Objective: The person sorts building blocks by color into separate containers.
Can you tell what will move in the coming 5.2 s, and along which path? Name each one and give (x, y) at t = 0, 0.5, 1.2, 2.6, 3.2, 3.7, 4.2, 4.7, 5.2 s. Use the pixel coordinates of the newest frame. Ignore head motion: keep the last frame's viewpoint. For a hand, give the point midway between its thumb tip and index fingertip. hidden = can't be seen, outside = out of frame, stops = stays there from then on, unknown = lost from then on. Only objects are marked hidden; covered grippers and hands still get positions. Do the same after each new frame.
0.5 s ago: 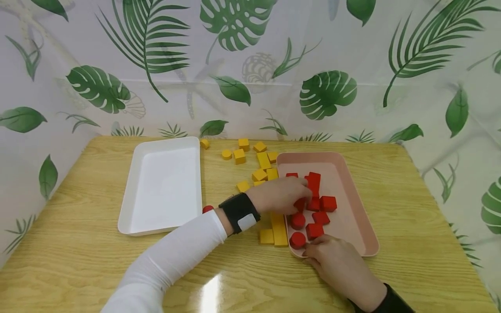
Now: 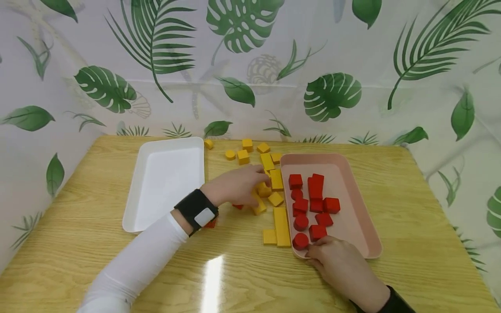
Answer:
small red block: (238, 206) (243, 200) (258, 198) (323, 217) stops
red cylinder: (213, 210) (213, 210) (213, 210) (213, 210) (213, 210) (216, 210) (218, 209) (262, 205) (322, 203)
left hand: (271, 193) (254, 199) (268, 199) (301, 203) (237, 205) (226, 209) (228, 209) (271, 206) (322, 206)

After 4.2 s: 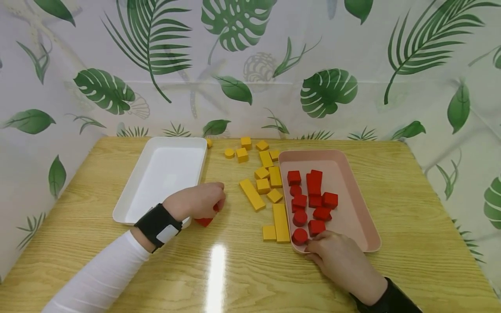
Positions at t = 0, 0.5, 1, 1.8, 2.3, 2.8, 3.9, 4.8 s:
red cylinder: (217, 207) (260, 201) (319, 199) (315, 197) (346, 189) stops
red block: (204, 220) (204, 220) (204, 220) (204, 220) (204, 220) (204, 218) (302, 196) (317, 210)
left hand: (227, 207) (269, 203) (320, 202) (317, 198) (246, 202) (217, 215) (306, 203) (322, 213)

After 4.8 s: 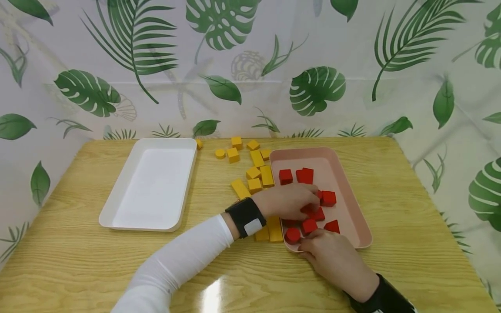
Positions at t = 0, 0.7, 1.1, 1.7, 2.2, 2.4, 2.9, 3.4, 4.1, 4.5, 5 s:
pink tray: (320, 198) (325, 198) (342, 192) (345, 189) stops
red block: (308, 210) (304, 196) stops
small rounded yellow block: (200, 143) (200, 143) (200, 143) (200, 143) (200, 143) (200, 143) (196, 140) (190, 140) hidden hidden (163, 205)
yellow cube: (233, 155) (233, 155) (233, 155) (233, 155) (233, 155) (233, 155) (233, 155) (233, 155) (233, 155) (233, 155) (221, 156)
left hand: (314, 211) (215, 200) (183, 225) (179, 231) (173, 223) (172, 222) (170, 219) (171, 221) (174, 223) (177, 226) (176, 227)
right hand: (303, 248) (305, 244) (318, 235) (311, 226) (236, 157) (218, 147) (205, 142) (200, 142) (173, 205) (176, 194) (227, 151)

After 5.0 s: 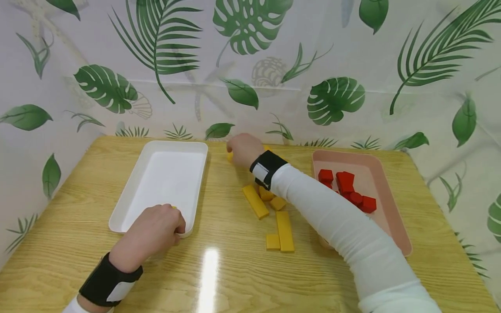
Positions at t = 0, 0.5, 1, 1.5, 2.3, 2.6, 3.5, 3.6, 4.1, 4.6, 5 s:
yellow cube: (232, 160) (220, 161) (207, 162) (177, 196) (182, 204) stops
yellow cube: (249, 147) (249, 147) (249, 147) (249, 147) (249, 147) (249, 147) (247, 150) (247, 151) (249, 150) (235, 154) (221, 157)
right hand: (240, 155) (251, 159) (218, 162) (193, 193) (195, 190) (212, 168) (251, 155) (252, 155) (256, 152) (257, 155) (230, 157)

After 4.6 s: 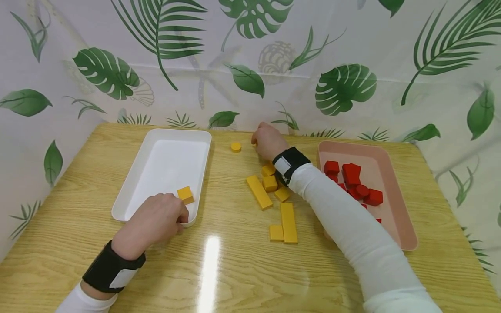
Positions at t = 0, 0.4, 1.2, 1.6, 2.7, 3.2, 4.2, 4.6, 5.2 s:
yellow cube: (240, 144) (225, 148) hidden hidden (181, 177) stops
right hand: (261, 146) (234, 148) (196, 172) (194, 176) (239, 148) (241, 151) (201, 158) (200, 164) (201, 159)

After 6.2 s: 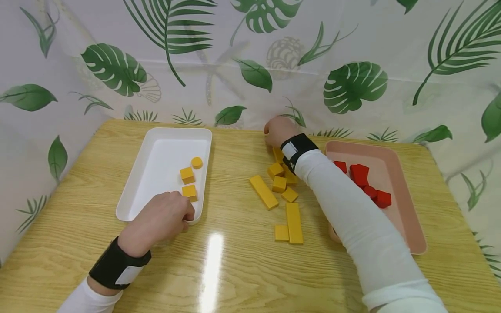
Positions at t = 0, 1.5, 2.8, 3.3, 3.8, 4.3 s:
white tray: (167, 174) (166, 174) (166, 173) (166, 173) (168, 173) (177, 170)
yellow cube: (274, 167) (274, 167) hidden hidden hidden (212, 179)
left hand: (195, 218) (194, 217) (196, 218) (196, 218) (197, 214) (207, 215)
right hand: (273, 138) (207, 168) (244, 155) (276, 168) (267, 163) (219, 181)

